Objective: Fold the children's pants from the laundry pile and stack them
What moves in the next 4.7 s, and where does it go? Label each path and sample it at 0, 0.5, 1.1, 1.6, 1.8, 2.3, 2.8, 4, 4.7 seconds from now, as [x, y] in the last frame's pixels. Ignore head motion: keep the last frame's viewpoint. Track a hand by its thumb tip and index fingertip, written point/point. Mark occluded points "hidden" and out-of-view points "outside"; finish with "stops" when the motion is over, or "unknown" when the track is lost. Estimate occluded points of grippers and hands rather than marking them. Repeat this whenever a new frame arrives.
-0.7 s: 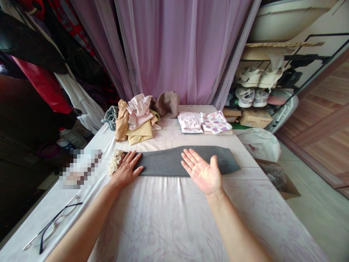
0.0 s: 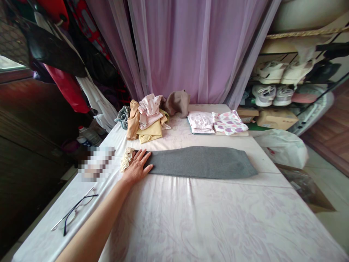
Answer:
gray children's pants with cream ruffled cuffs: [190, 162] [186, 162] [184, 161] [182, 161] [182, 161] [182, 161] [183, 161] [187, 163] [190, 163]

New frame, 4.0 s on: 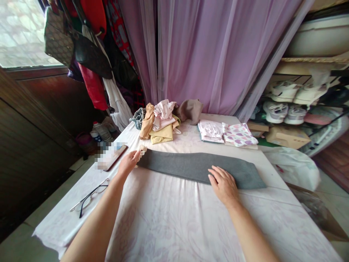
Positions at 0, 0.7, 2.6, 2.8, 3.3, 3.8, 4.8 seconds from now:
gray children's pants with cream ruffled cuffs: [196, 167] [199, 167] [210, 165] [212, 165] [214, 161] [210, 163] [216, 166]
left hand: [140, 151]/[140, 156] [145, 156]/[139, 156] [185, 166]/[185, 154] [193, 176]/[187, 154] [196, 169]/[184, 150] [185, 174]/[183, 155] [194, 157]/[194, 152]

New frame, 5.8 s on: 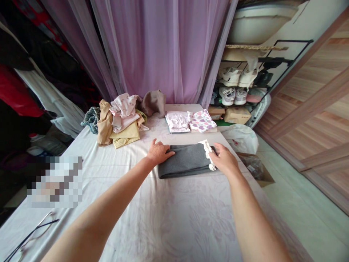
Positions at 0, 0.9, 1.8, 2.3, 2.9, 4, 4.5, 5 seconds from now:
left hand: [174, 152]/[167, 152] [174, 155]/[168, 152] [171, 153]/[172, 147] [180, 166]/[179, 153] [159, 159]/[157, 155] [166, 155]/[164, 157] [161, 149]/[165, 154] [162, 160]/[163, 158]
right hand: [207, 151]/[210, 143] [195, 156]/[198, 149] [182, 153]/[176, 147] [185, 158]/[185, 148] [185, 165]/[182, 160] [183, 173]/[177, 163] [176, 167]/[170, 158] [180, 181]/[171, 172]

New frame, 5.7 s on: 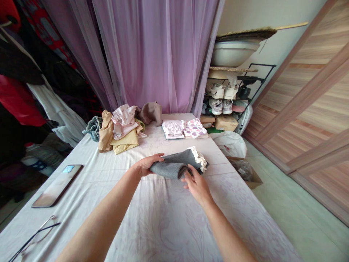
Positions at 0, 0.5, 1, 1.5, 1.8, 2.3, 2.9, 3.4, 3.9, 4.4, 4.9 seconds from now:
gray children's pants with cream ruffled cuffs: [178, 164] [178, 167] [185, 137] [173, 129] [172, 126] [173, 120] [172, 119] [173, 126] [169, 124] [172, 126] [172, 126]
left hand: [164, 160]/[165, 155] [166, 160]/[171, 158] [141, 161]/[142, 156] stops
right hand: [185, 170]/[186, 165] [185, 166]/[192, 151] [194, 131]/[194, 118] [179, 128]/[178, 122] [178, 124]/[176, 118] [179, 119]/[178, 114] [174, 117]/[174, 110] [178, 127]/[177, 122] [169, 127]/[169, 121] [166, 143]/[167, 136] [167, 160]/[163, 160]

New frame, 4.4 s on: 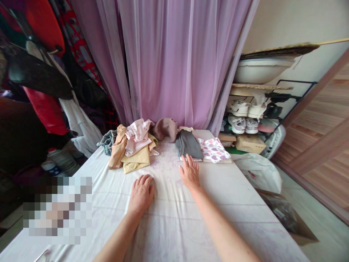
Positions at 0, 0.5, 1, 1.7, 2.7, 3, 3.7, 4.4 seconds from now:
left hand: [151, 186]/[153, 179] [151, 188]/[153, 180] [151, 187]/[153, 180] [151, 187]/[153, 180] [151, 188]/[153, 181] [152, 188]/[154, 181] [141, 164]/[141, 156] [139, 145]/[142, 139]
right hand: [181, 165]/[182, 156] [182, 188]/[176, 187] [183, 193]/[178, 192] [189, 189]/[185, 186] [191, 175]/[189, 178] [189, 176]/[188, 179] [189, 175]/[186, 178] [187, 174]/[184, 178]

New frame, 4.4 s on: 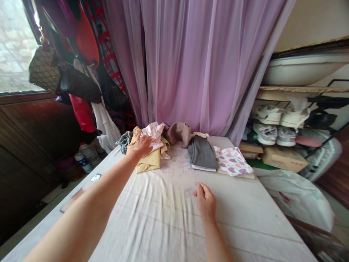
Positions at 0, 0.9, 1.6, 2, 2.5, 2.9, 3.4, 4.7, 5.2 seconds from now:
pale pink patterned long-sleeve shirt: [153, 133] hidden [153, 132] [156, 164] [166, 166] [183, 155] [176, 176] [177, 207] [176, 208]
right hand: [198, 184]/[195, 187] [198, 184]/[194, 187] [197, 184]/[194, 188] [193, 189]/[188, 185] [172, 181]/[171, 185] [224, 149]/[220, 144] [252, 137]/[245, 130] [241, 189]/[240, 179] [215, 216]/[216, 216]

